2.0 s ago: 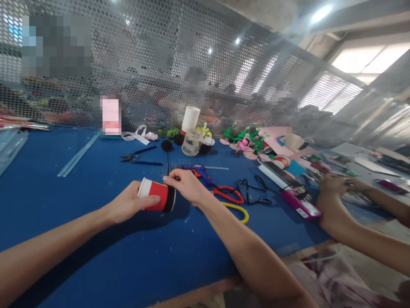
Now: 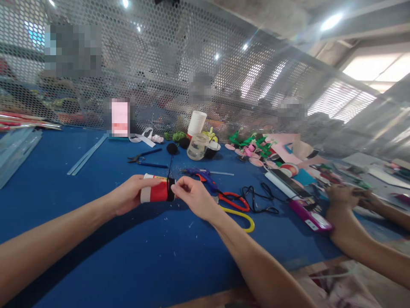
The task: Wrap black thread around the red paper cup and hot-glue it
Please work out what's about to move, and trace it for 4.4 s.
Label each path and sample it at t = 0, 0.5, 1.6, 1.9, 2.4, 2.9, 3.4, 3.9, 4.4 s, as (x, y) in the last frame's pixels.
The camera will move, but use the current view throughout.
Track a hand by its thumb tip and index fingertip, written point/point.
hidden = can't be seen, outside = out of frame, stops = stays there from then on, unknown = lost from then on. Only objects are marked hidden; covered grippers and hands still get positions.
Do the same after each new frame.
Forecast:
blue hot glue gun: (204, 175) (204, 175) (203, 173) (202, 173) (196, 177) (191, 189) (189, 194) stops
left hand: (163, 181)/(169, 184) (167, 188)/(165, 194) (166, 187)/(163, 194) (165, 186)/(162, 192) (163, 180)/(158, 191) (162, 179)/(161, 189) stops
right hand: (172, 186)/(176, 193) (177, 188)/(169, 181) (208, 174)/(206, 171) (205, 181)/(204, 178) (191, 188)/(189, 190) (191, 199)/(200, 210) (193, 202)/(196, 209) (194, 202)/(193, 206) (196, 200)/(192, 204)

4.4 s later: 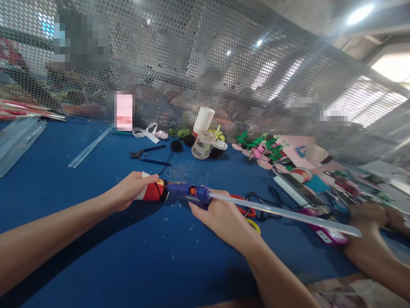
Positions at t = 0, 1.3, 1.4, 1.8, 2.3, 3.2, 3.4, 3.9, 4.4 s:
left hand: (163, 175)/(162, 186) (162, 175)/(160, 187) (163, 176)/(162, 188) (163, 179)/(156, 192) (162, 181)/(156, 192) (163, 179)/(155, 194) (163, 181)/(158, 193) (163, 181)/(160, 192) (162, 178)/(159, 190)
right hand: (199, 201)/(194, 205) (196, 205)/(195, 210) (198, 203)/(197, 209) (197, 199)/(203, 213) (197, 197)/(204, 212) (195, 196)/(197, 207) (198, 199)/(201, 211) (198, 200)/(200, 208) (198, 207)/(196, 209)

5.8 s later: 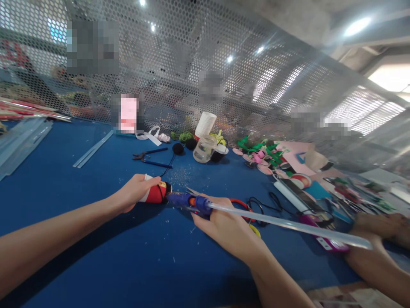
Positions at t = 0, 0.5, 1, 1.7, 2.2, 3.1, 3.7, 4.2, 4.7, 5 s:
red paper cup: (156, 192) (156, 193) (156, 193) (156, 192) (159, 190) (164, 192) (162, 192) (166, 195) stops
blue hot glue gun: (191, 203) (192, 201) (193, 200) (192, 202) (217, 170) (214, 181) stops
black thread: (167, 170) (167, 170) (167, 170) (167, 170) (167, 170) (167, 170) (180, 177) stops
left hand: (165, 178)/(159, 189) (165, 178)/(159, 190) (165, 178)/(159, 190) (166, 177)/(160, 190) (165, 177)/(162, 189) (169, 192)/(165, 202) (168, 180)/(164, 190) (171, 191)/(166, 201) (170, 196)/(168, 204) (169, 196)/(168, 203)
right hand: (199, 210)/(197, 215) (198, 209)/(199, 215) (199, 208)/(200, 214) (199, 209)/(199, 213) (211, 178)/(213, 181) (176, 175)/(177, 189) (184, 165)/(182, 171) (181, 166)/(181, 173) (178, 170)/(179, 177) (177, 171)/(178, 177)

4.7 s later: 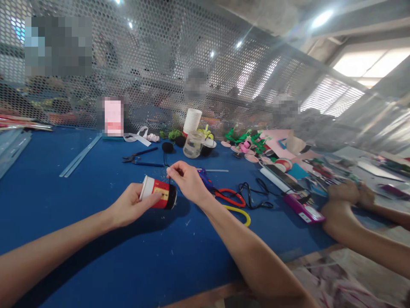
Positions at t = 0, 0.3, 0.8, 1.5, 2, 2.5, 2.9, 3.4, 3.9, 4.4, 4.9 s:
red paper cup: (159, 194) (158, 193) (158, 194) (158, 196) (149, 187) (154, 189) (156, 189) (154, 194) (154, 195) (150, 193) (148, 194)
blue hot glue gun: (204, 175) (204, 175) (204, 175) (204, 175) (204, 175) (204, 175) (204, 175) (204, 175) (204, 175) (194, 170) (186, 174)
black thread: (169, 176) (168, 176) (166, 175) (165, 174) (162, 169) (162, 171) (166, 171) (161, 170) (158, 172) stops
left hand: (163, 195)/(161, 203) (161, 195)/(162, 202) (161, 194)/(163, 200) (162, 188)/(160, 197) (153, 173)/(155, 178) (158, 180)/(161, 185) (159, 180)/(163, 188) (161, 186)/(163, 193) (163, 187)/(162, 194) (160, 182)/(159, 190) (157, 181)/(154, 189)
right hand: (168, 169)/(170, 176) (167, 170)/(169, 176) (166, 174)/(168, 180) (163, 180)/(167, 186) (160, 187)/(167, 185) (168, 178)/(171, 189) (169, 189)/(174, 195) (173, 191)/(165, 177) (197, 167)/(193, 166) (200, 178)/(200, 171) (187, 187)/(182, 186)

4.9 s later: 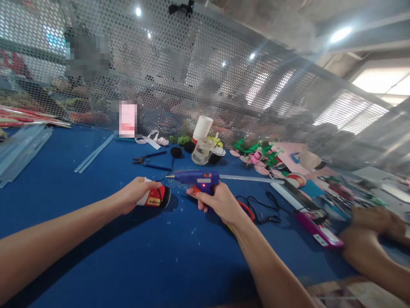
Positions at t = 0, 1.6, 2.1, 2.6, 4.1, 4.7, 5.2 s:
blue hot glue gun: (199, 179) (192, 202) (191, 205) (192, 204) (196, 193) (195, 192) (196, 197)
right hand: (195, 192)/(190, 191) (194, 208)/(193, 215) (194, 210)/(192, 214) (196, 209)/(191, 212) (197, 201)/(199, 210) (197, 199)/(200, 210) (198, 204)/(201, 213)

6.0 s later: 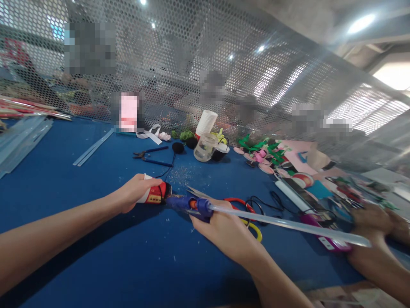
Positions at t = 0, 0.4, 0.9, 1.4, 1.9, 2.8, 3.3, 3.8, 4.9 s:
red paper cup: (155, 192) (155, 192) (156, 192) (157, 193) (156, 192) (156, 192) (159, 190) (161, 193) (164, 197)
blue hot glue gun: (192, 205) (194, 203) (195, 192) (192, 187) (198, 195) (203, 190) (204, 170) (215, 178) (215, 178)
black thread: (168, 170) (168, 170) (168, 170) (168, 170) (168, 170) (168, 170) (168, 170) (165, 175) (181, 179)
left hand: (166, 180)/(162, 189) (165, 181)/(163, 189) (167, 182)/(165, 189) (168, 183)/(163, 190) (167, 180)/(164, 190) (166, 178)/(164, 187) (168, 186)/(165, 194) (171, 187)/(162, 199) (171, 196)/(172, 198)
right hand: (199, 212)/(196, 217) (199, 208)/(197, 215) (198, 200)/(200, 208) (193, 195)/(199, 206) (197, 205)/(207, 217) (198, 201)/(202, 204) (203, 169)/(207, 180) (167, 172)/(170, 185) (177, 166)/(180, 175)

